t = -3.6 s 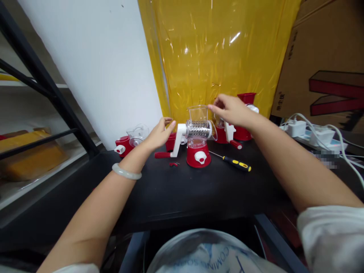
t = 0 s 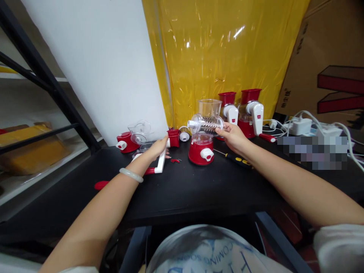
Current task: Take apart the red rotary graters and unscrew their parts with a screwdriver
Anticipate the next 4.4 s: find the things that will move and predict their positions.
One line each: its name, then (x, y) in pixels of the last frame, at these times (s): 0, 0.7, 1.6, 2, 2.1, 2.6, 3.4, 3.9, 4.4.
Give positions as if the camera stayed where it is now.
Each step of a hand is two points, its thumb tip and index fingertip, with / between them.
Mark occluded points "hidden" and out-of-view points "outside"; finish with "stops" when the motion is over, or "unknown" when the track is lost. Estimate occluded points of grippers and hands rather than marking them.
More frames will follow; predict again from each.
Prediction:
perforated metal grating drum: (209, 124) (208, 124) (208, 125) (209, 125) (209, 125) (207, 126) (201, 129) (201, 130) (208, 134)
clear plastic grater housing: (207, 121) (206, 122) (206, 122) (206, 122) (206, 122) (203, 123) (197, 126) stops
red grater base with white knob: (201, 153) (201, 153) (201, 153) (201, 154) (202, 154) (202, 153) (198, 160) stops
left hand: (170, 134)/(171, 144) (175, 142)/(168, 150) (175, 144)/(168, 147) (185, 142)/(181, 133) (191, 146)/(187, 132) (200, 157)/(191, 131) (198, 150)/(185, 127) (196, 149)/(179, 123) (196, 149)/(179, 123)
right hand: (214, 130)/(214, 127) (214, 130)/(213, 127) (213, 131)/(213, 127) (213, 131)/(213, 126) (213, 131)/(213, 126) (214, 131)/(213, 128) (211, 136)/(207, 132) (212, 131)/(209, 134) (219, 123)/(217, 128)

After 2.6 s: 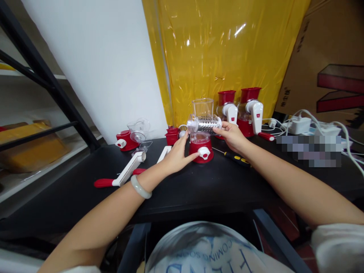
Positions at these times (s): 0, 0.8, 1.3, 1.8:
perforated metal grating drum: (206, 124) (200, 128) (200, 128) (207, 132)
clear plastic grater housing: (202, 121) (196, 124) stops
red grater base with white knob: (201, 152) (197, 158) stops
left hand: (199, 155)/(190, 129) (197, 148)/(184, 126) (195, 148)/(178, 122) (195, 148)/(178, 122)
right hand: (213, 129)/(212, 126) (210, 134)/(206, 130) (211, 129)/(208, 132) (218, 121)/(216, 127)

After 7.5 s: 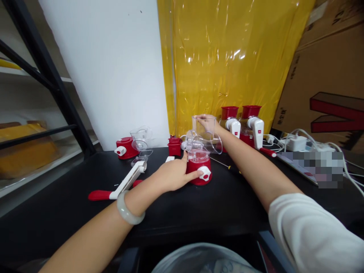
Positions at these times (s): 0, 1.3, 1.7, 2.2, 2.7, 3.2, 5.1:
clear plastic grater housing: (202, 139) (203, 140) (202, 140) (199, 139) (201, 139) (203, 139) (206, 133)
left hand: (203, 173)/(190, 157) (205, 175)/(187, 170) (206, 178)/(186, 171) (206, 176)/(186, 167) (201, 167)/(185, 166) (202, 167)/(195, 149) unknown
right hand: (195, 119)/(195, 122) (194, 126)/(194, 120) (194, 127)/(193, 120) (199, 128)/(189, 114) (203, 127)/(192, 110) (207, 126)/(195, 109) (208, 118)/(203, 103)

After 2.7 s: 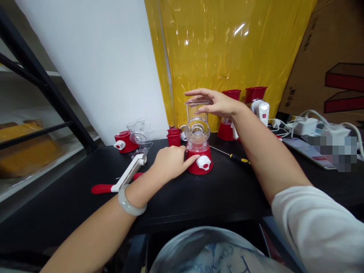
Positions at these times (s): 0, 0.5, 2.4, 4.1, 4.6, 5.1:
clear plastic grater housing: (197, 127) (200, 127) (204, 120) (199, 137) (198, 140) (198, 132)
red grater base with white knob: (200, 161) (200, 161) hidden (113, 159) stops
left hand: (199, 157)/(183, 157) (200, 157)/(192, 139) unknown
right hand: (198, 114)/(186, 96) (202, 112)/(190, 94) (204, 104)/(198, 87) (199, 126)/(191, 115) (198, 130)/(189, 119) (198, 122)/(193, 110)

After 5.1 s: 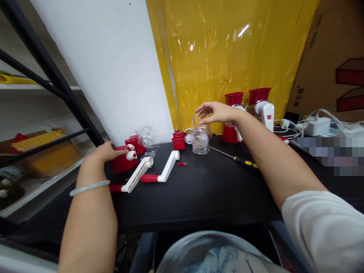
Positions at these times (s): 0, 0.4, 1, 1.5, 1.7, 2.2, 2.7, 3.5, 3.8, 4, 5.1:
white crank handle with red grip: (166, 171) (166, 171) (166, 171) (166, 170) (166, 171) (163, 167) (168, 154) (164, 162) (166, 164) stops
clear plastic grater housing: (200, 136) (213, 131) (217, 131) (215, 131) (213, 130) stops
black and yellow screwdriver: (237, 159) (237, 159) (237, 159) (237, 159) (237, 159) (237, 159) (234, 158) (209, 137) (208, 140) (212, 140) (213, 140)
right hand: (201, 126)/(195, 115) (213, 122)/(204, 113) (218, 124)/(208, 120) (217, 124)/(207, 120) (216, 124)/(207, 120) (209, 113)/(202, 105) (245, 166)/(247, 161) (216, 137)/(219, 135) (222, 132)/(226, 136) (227, 131)/(229, 135) (230, 130)/(231, 134)

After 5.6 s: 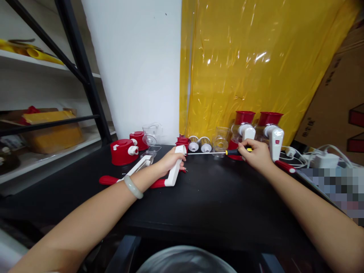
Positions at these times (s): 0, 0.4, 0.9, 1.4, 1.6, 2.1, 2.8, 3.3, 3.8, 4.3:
black and yellow screwdriver: (221, 152) (222, 152) (220, 151) (213, 153) stops
left hand: (187, 160)/(184, 152) (187, 158)/(184, 152) (186, 159)/(184, 151) (180, 142)/(182, 153) stops
right hand: (239, 146)/(240, 150) (240, 145)/(242, 150) (241, 142)/(241, 145) (236, 141)/(233, 151) (231, 145)/(233, 153) (229, 146)/(231, 152) (228, 148)/(231, 150) (228, 149)/(231, 147) (230, 150)/(235, 144) (237, 141)/(233, 146)

